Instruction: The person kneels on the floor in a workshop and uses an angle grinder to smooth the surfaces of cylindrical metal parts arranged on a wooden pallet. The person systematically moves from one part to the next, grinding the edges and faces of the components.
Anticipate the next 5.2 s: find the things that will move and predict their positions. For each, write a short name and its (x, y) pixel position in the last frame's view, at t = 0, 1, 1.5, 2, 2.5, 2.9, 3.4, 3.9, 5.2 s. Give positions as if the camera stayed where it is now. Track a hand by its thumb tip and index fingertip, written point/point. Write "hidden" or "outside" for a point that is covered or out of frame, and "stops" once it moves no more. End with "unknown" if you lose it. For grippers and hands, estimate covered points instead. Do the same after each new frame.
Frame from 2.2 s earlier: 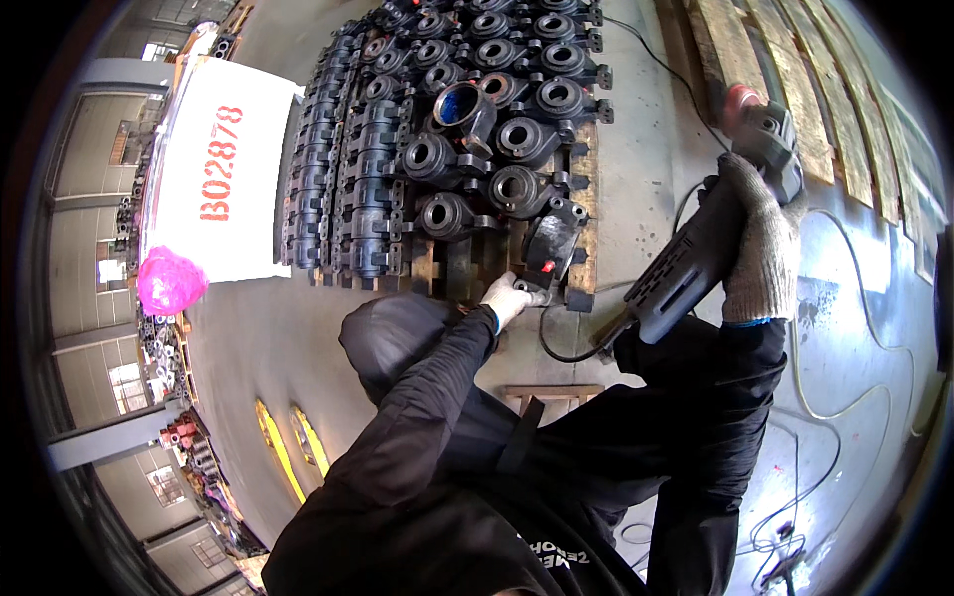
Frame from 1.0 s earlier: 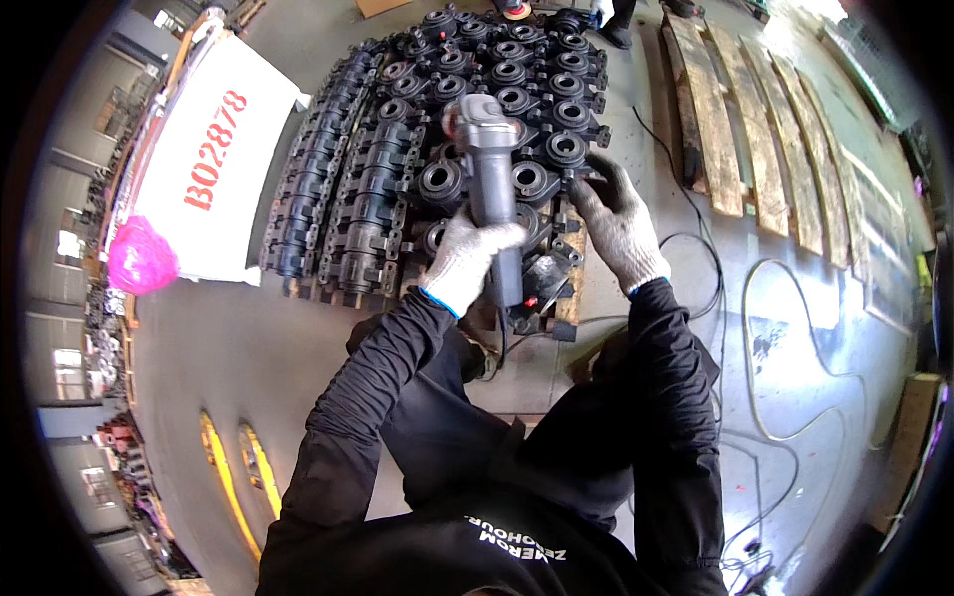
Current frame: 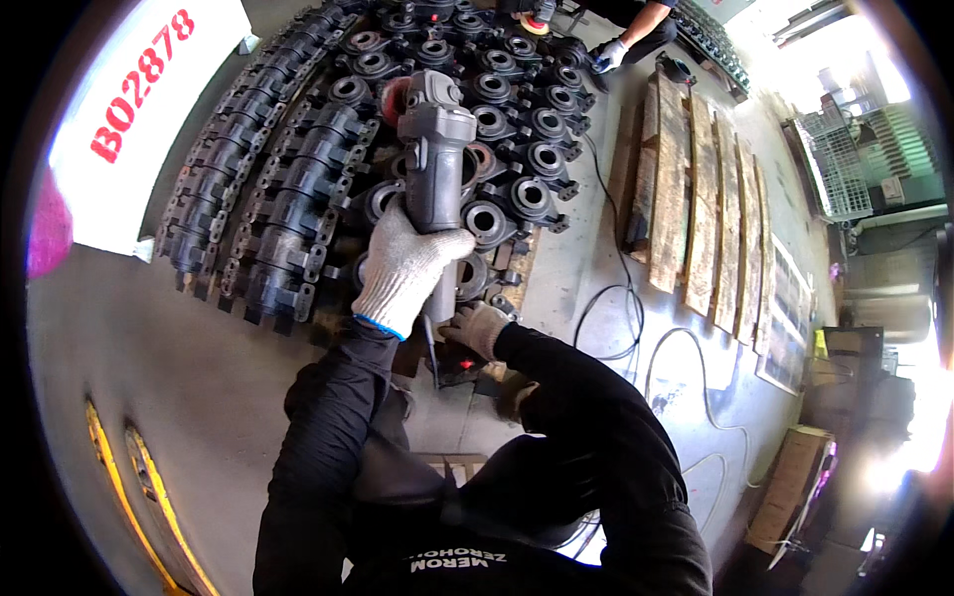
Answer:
grey angle grinder with red disc: (434, 179) (427, 185) (420, 199) (403, 196) (336, 227) (349, 208) (388, 212) (375, 210) (420, 221)
black cylindrical metal housing: (462, 352) (676, 258) (670, 251) (678, 257) stops
black cylindrical metal housing: (470, 277) (470, 277) (470, 277) (470, 277) (470, 277) (464, 285) (476, 300) (490, 297) (490, 303)
left hand: (466, 238)/(438, 212) (449, 238)/(426, 211) (459, 248)/(439, 225) (442, 248)/(420, 222) (390, 271)/(359, 237) (406, 256)/(376, 224) (441, 257)/(413, 227) (422, 252)/(404, 226) (466, 268)/(444, 247)
right hand: (463, 339)/(446, 330) (665, 255)/(691, 264) (680, 274)/(692, 287) (577, 317)/(579, 303) (501, 300)/(514, 258) (500, 304)/(508, 295) (503, 321)/(498, 332) (518, 323)/(510, 330) (484, 348)/(472, 348)

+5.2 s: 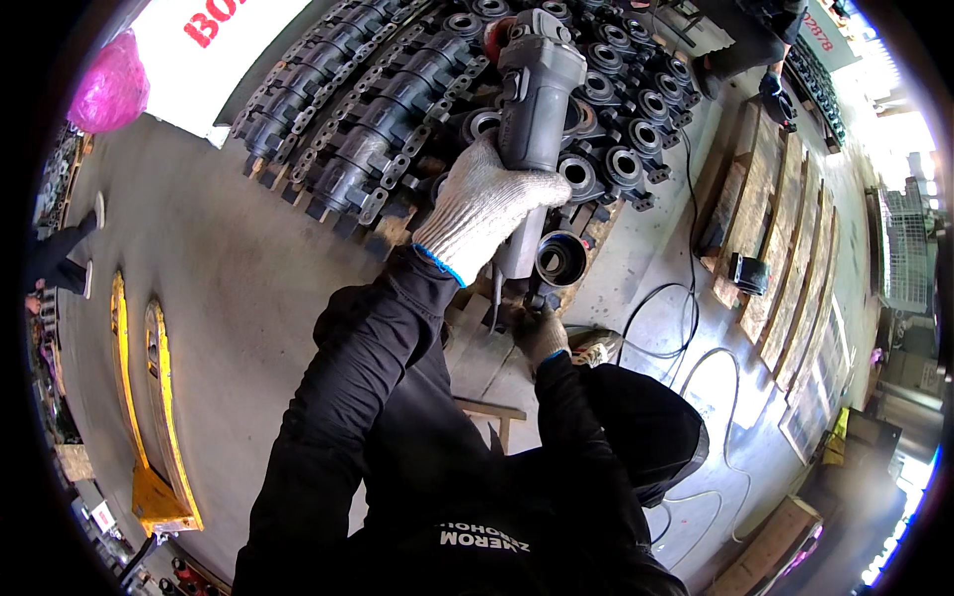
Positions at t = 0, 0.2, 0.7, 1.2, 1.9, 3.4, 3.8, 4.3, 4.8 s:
grey angle grinder with red disc: (529, 134) (523, 136) (589, 285) (582, 314) (569, 305) (561, 275) (573, 267) (602, 280) (563, 269)
left hand: (565, 188)/(544, 168) (560, 193)/(539, 173) (584, 343)/(572, 303) (581, 381)/(556, 354) (578, 374)/(563, 353) (580, 341)/(563, 321) (589, 329)/(577, 313) (600, 342)/(577, 324) (582, 334)/(572, 316)
right hand: (539, 306)/(527, 303) (580, 295)/(575, 294) (579, 278)/(648, 270) (562, 311)/(611, 302) (548, 302)/(592, 288) (538, 271)/(583, 250) (549, 256)/(591, 242) (581, 262)/(621, 261) (542, 265)/(583, 245)

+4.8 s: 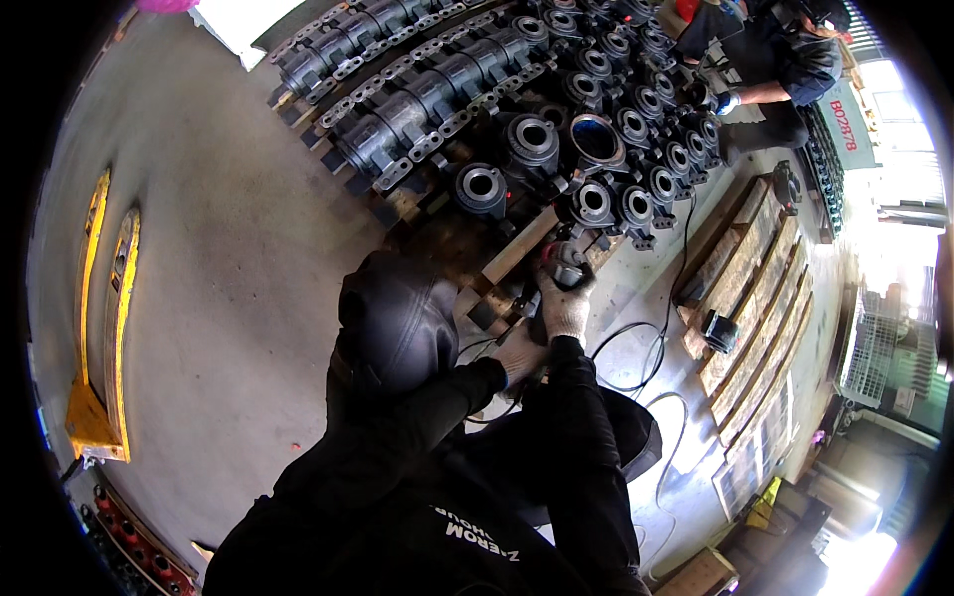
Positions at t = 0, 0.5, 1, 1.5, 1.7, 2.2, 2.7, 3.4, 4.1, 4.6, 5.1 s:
grey angle grinder with red disc: (559, 283) (568, 302) (583, 321) (583, 319) (580, 323) (559, 328) (558, 321) (539, 328) (549, 334) (553, 324) (557, 321)
left hand: (562, 348)/(554, 329) (568, 368)/(552, 346) (565, 381)/(556, 369) (565, 376)/(550, 355) (569, 383)/(553, 363) (551, 388)/(544, 367) (544, 386)/(536, 363) (516, 387)/(516, 367) (525, 384)/(517, 360) (516, 366)/(516, 345) (521, 367)/(523, 352)
right hand: (542, 274)/(582, 266) (556, 292)/(597, 290) (570, 308)/(606, 311) (568, 302)/(608, 308) (569, 308)/(606, 313) (542, 320)/(583, 318) (541, 315)/(583, 314) (534, 322)/(571, 327) (545, 320)/(577, 331) (555, 313)/(582, 323) (561, 309)/(587, 321)

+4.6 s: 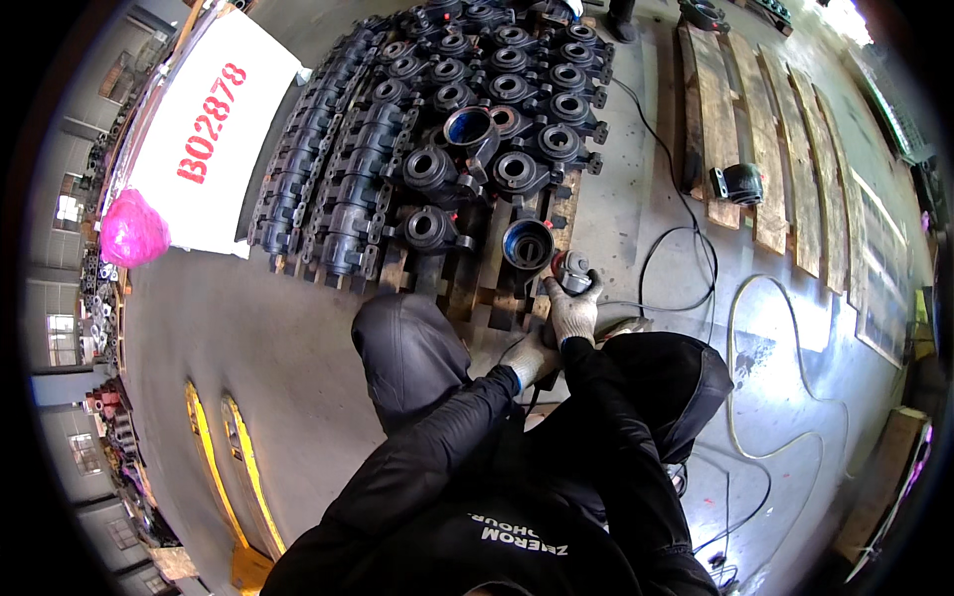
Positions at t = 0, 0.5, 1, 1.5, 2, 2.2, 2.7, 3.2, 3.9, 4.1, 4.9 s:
grey angle grinder with red disc: (568, 291) (570, 286) (566, 282) (547, 275) (520, 272) (527, 270) (527, 260) (534, 264) (532, 257) (536, 256) (541, 259)
left hand: (565, 348)/(559, 329) (569, 345)/(567, 331) (567, 346)/(550, 321) (564, 336)/(548, 313) (552, 340)/(540, 313) (556, 332)/(546, 315) (551, 323)/(546, 308) (558, 328)/(549, 315) (558, 320)/(549, 304) (563, 319)/(549, 302) (567, 320)/(547, 297)
right hand: (549, 280)/(590, 272) (553, 273)/(594, 267) (551, 269)/(589, 264) (535, 270)/(576, 253) (505, 279)/(546, 246) (508, 280)/(550, 247) (505, 267)/(546, 240) (510, 271)/(552, 244) (508, 261)/(548, 234) (513, 257)/(552, 233) (514, 258)/(556, 236)

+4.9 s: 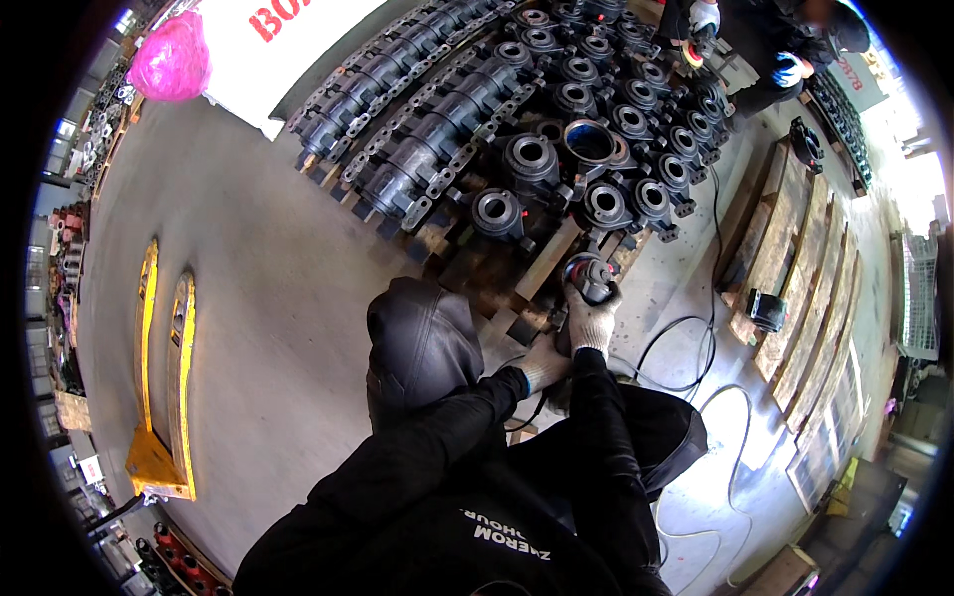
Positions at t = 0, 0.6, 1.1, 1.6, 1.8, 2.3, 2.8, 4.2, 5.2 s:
grey angle grinder with red disc: (587, 295) (593, 293) (602, 300) (602, 294) (621, 311) (636, 328) (685, 346) (718, 370) (717, 375)
black cylindrical metal housing: (583, 274) (583, 274) (583, 274) (583, 274) (583, 274) (583, 274) (583, 274) (546, 269) (563, 279)
left hand: (585, 361)/(571, 328) (586, 358)/(571, 332) (595, 372)/(590, 348) (592, 360)/(577, 338) (605, 375)/(589, 351) (623, 395)/(607, 361) (582, 340)/(576, 328) (512, 264)/(517, 249) (588, 319)/(581, 327)
right hand: (568, 284)/(610, 282) (573, 283)/(613, 280) (587, 289)/(630, 292) (581, 284)/(624, 283) (601, 296)/(643, 300) (619, 319)/(672, 307) (699, 315)/(735, 310) (754, 347)/(765, 352) (751, 349)/(763, 352)

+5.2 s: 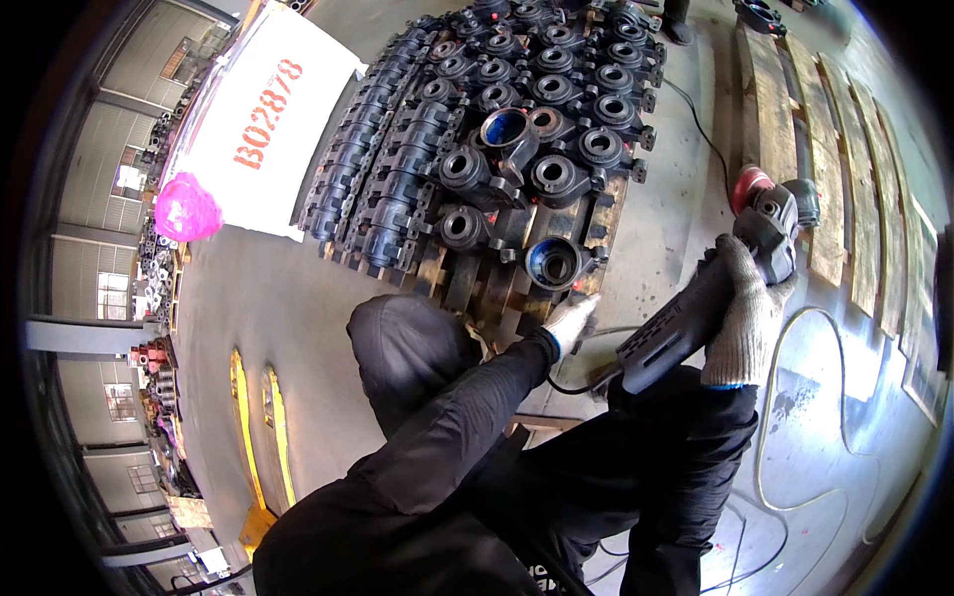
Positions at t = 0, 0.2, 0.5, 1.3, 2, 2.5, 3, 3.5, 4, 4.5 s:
grey angle grinder with red disc: (711, 295) (715, 294) (717, 288) (707, 289) (618, 296) (626, 294) (726, 284) (707, 273) (692, 274) (666, 278)
left hand: (597, 294)/(595, 305) (603, 272)/(608, 288) (598, 244)/(608, 267) (617, 275)/(620, 299) (617, 367)/(613, 331) (603, 320)/(619, 335) (631, 275)/(629, 295) (581, 313)/(568, 320) (545, 315)/(530, 311) (561, 330)/(540, 324)
right hand: (729, 242)/(770, 243) (732, 246)/(771, 244) (737, 242)/(780, 242) (717, 239)/(765, 232) (597, 263)/(655, 227) (610, 251)/(672, 213) (729, 233)/(779, 219) (725, 215)/(761, 202) (702, 214)/(750, 208) (661, 222)/(732, 205)

